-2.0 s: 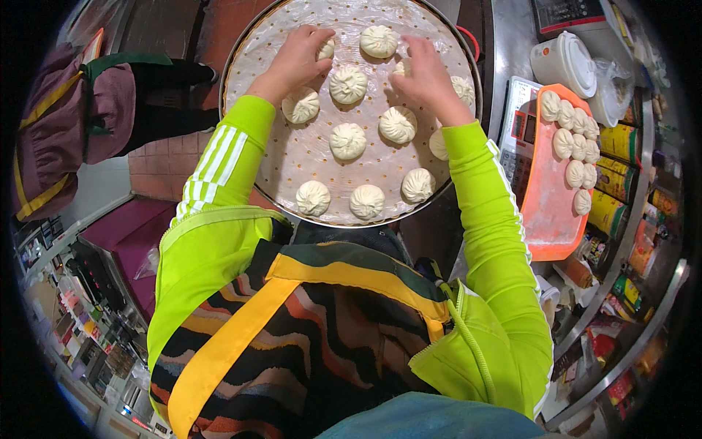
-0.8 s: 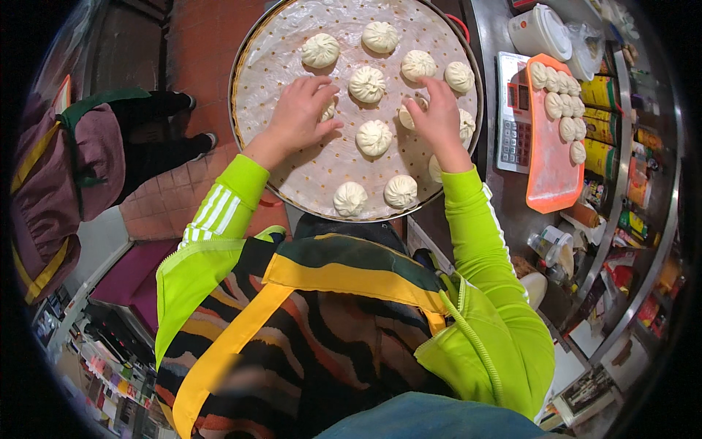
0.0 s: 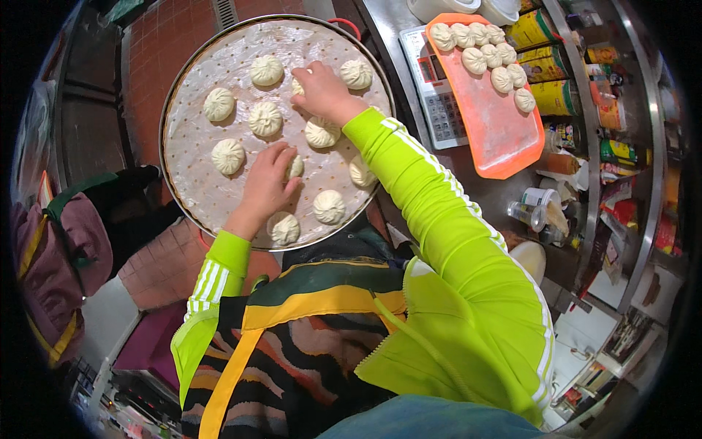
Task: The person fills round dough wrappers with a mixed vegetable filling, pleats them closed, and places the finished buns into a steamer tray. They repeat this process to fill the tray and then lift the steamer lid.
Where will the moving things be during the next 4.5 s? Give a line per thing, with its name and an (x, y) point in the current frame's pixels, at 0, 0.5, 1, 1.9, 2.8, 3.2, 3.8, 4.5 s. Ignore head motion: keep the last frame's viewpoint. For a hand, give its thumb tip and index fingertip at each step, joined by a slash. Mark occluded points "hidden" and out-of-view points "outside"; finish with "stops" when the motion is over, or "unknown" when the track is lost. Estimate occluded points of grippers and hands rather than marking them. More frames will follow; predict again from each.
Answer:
pleated white bun: (302, 86) (320, 85) (320, 85) (329, 78) (322, 90) stops
pleated white bun: (355, 75) (355, 75) (375, 63) (371, 73) stops
pleated white bun: (442, 36) (457, 39) (458, 34) (357, 34) (332, 47) stops
pleated white bun: (474, 60) (474, 60) (474, 60) (474, 60) (483, 63) (358, 32) (277, 43) (277, 43)
pleated white bun: (501, 79) (501, 79) (501, 79) (501, 79) (501, 79) (501, 79) (501, 79) (524, 88)
left hand: (298, 180)/(295, 149) (372, 113)/(361, 86) (392, 78)/(380, 50) (340, 94)/(343, 65) (309, 119)/(292, 93) (262, 181)/(241, 164) (258, 189)/(240, 171) (502, 62)/(501, 48)
right hand: (296, 100)/(298, 68) (456, 50)/(458, 22) (463, 42)/(454, 20) (357, 39)/(345, 27) (474, 64)/(492, 51) (349, 43)/(352, 17) (314, 25)/(321, 4) (515, 94)/(535, 85)

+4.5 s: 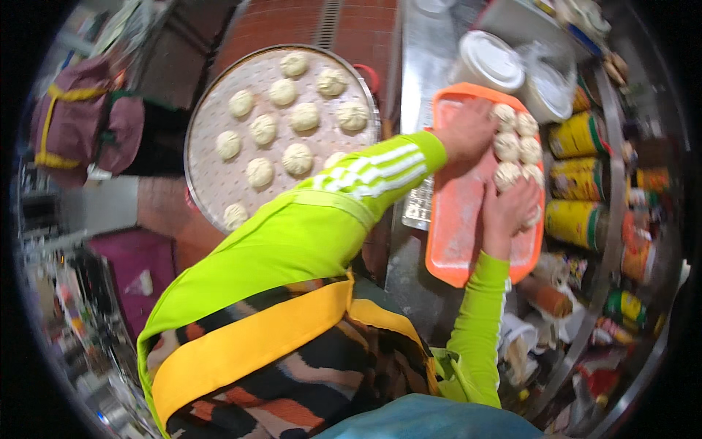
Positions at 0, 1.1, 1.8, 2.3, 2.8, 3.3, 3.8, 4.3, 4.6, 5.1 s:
pleated white bun: hidden (209, 201) (217, 188) (207, 184) stops
pleated white bun: (507, 177) (222, 164) (198, 155) stops
pleated white bun: hidden hidden hidden hidden (483, 168) (195, 126) (200, 121) stops
pleated white bun: (531, 176) (531, 176) (531, 176) (531, 176) (531, 176) (531, 176) (531, 176) (527, 178) (403, 122) (212, 85)
left hand: (483, 137)/(488, 121) (206, 215)/(198, 196) (204, 203)/(198, 183) (212, 186)/(193, 167) (209, 194)/(190, 181) (206, 194)/(189, 182) (207, 181)/(194, 169) (207, 192)/(193, 179) (193, 191)/(181, 177) (185, 129)/(181, 108)
right hand: (490, 180)/(521, 176) (195, 184)/(205, 159) (184, 166)/(178, 141) (500, 181)/(526, 196) (485, 164)/(490, 155) (194, 138)/(191, 118) (378, 102)/(399, 83) (507, 171)/(531, 183) (444, 130)/(460, 123) (208, 96)/(209, 73)

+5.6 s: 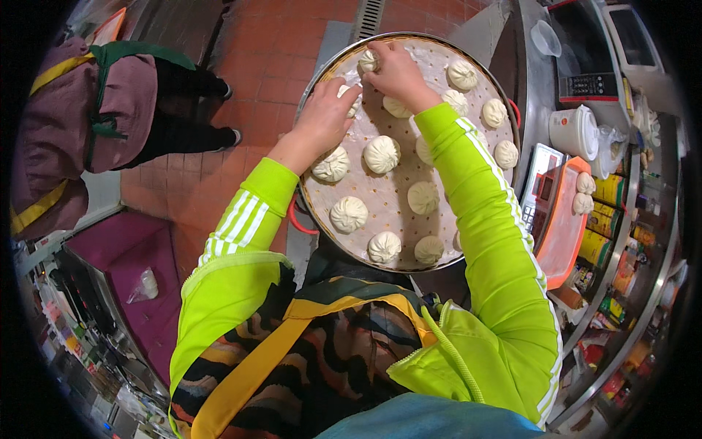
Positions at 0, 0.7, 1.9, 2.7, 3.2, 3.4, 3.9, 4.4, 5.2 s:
pleated white bun: (349, 99) (344, 100) (345, 100) (345, 100) (345, 100) (349, 96) (343, 93) (341, 87) (341, 87)
pleated white bun: (369, 63) (375, 64) (375, 64) (388, 55) stops
left hand: (348, 119)/(359, 87) (348, 122)/(359, 82) (362, 128)/(356, 87) (400, 74)/(407, 41) (376, 82)/(375, 46) (361, 123)/(375, 88) (358, 114)/(370, 80) (345, 180)/(363, 149) (362, 161)/(362, 131)
right hand: (367, 75)/(372, 43) (456, 62)/(473, 53) (406, 252)/(425, 219) (428, 262)/(442, 237) (432, 252)/(445, 230) (428, 251)/(440, 227) (417, 259)/(427, 236) (407, 268)/(416, 246) (406, 268)/(415, 248)

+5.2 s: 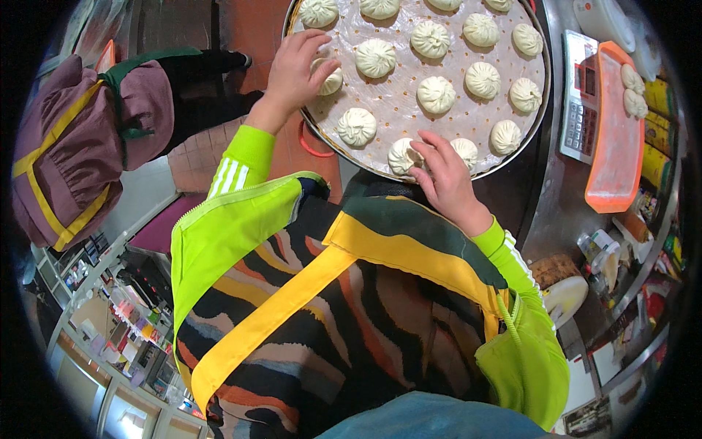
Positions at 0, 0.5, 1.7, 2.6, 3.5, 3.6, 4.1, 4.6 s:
left hand: (339, 68)/(329, 40) (353, 141)/(374, 111) (397, 163)/(409, 131) (458, 104)/(442, 68) (440, 95)/(424, 72) (434, 98)/(419, 77) (384, 115)/(366, 99) (332, 124)/(312, 115)
right hand: (413, 172)/(416, 145) (398, 176)/(405, 134) (453, 160)/(456, 134) (496, 108)/(498, 75) outside outside outside outside

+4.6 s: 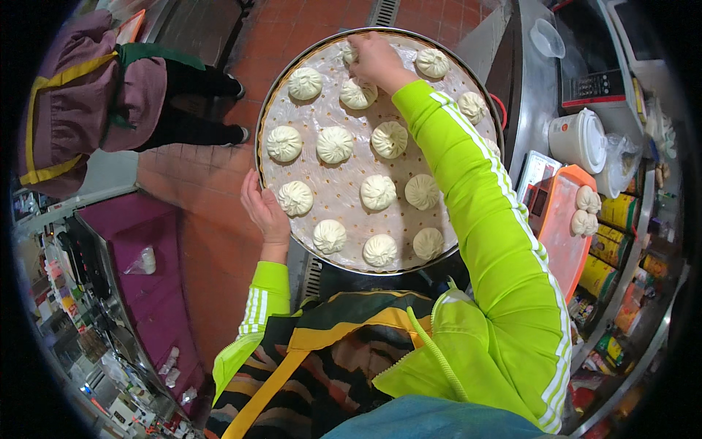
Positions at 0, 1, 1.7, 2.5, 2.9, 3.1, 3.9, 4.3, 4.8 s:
left hand: (267, 187)/(255, 173) (268, 190)/(259, 175) (269, 186)/(259, 171) (270, 185)/(262, 170) (272, 185)/(264, 170) (273, 187)/(264, 171) (273, 188)/(265, 173) (271, 194)/(261, 181) (303, 164)/(295, 134)
right hand: (352, 66)/(351, 38) (379, 60)/(386, 30) (467, 63)/(471, 57) (485, 103)/(494, 86) (475, 164)/(482, 137) (476, 169)/(478, 142) (462, 221)/(458, 197) (470, 228)/(461, 202) (461, 233)/(473, 193)

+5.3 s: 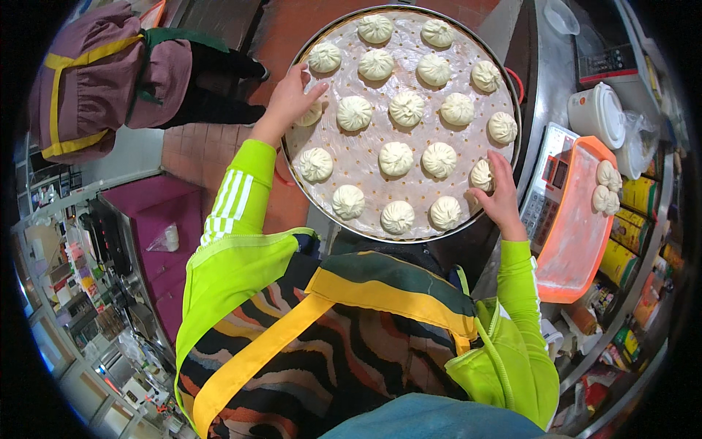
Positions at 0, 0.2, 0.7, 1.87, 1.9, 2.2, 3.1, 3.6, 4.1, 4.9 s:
pleated white bun: (501, 127) (501, 127) (501, 127) (501, 127) (501, 127) (501, 127) (492, 120) (486, 116) (490, 105) (495, 106)
pleated white bun: (483, 175) (483, 175) (483, 175) (483, 175) (483, 175) (483, 175) (483, 175) (483, 175) (483, 175) (483, 158)
pleated white bun: (485, 75) (485, 75) (485, 75) (485, 75) (485, 75) (475, 69) (469, 51) (470, 55) (470, 55) hidden
left hand: (325, 87)/(304, 67) (324, 74)/(305, 58) (315, 71)/(298, 52) (296, 87)/(292, 69) (296, 86)/(292, 69) (299, 87)/(295, 70) (304, 86)/(299, 70) stops
right hand: (474, 190)/(490, 152) (471, 186)/(489, 149) (481, 129)/(495, 109) (440, 30)/(455, 16) (450, 40)/(464, 25) (462, 69)/(471, 48) (454, 48)/(476, 40) (476, 121)/(483, 98) (483, 114)/(494, 89) (479, 162)/(491, 138)

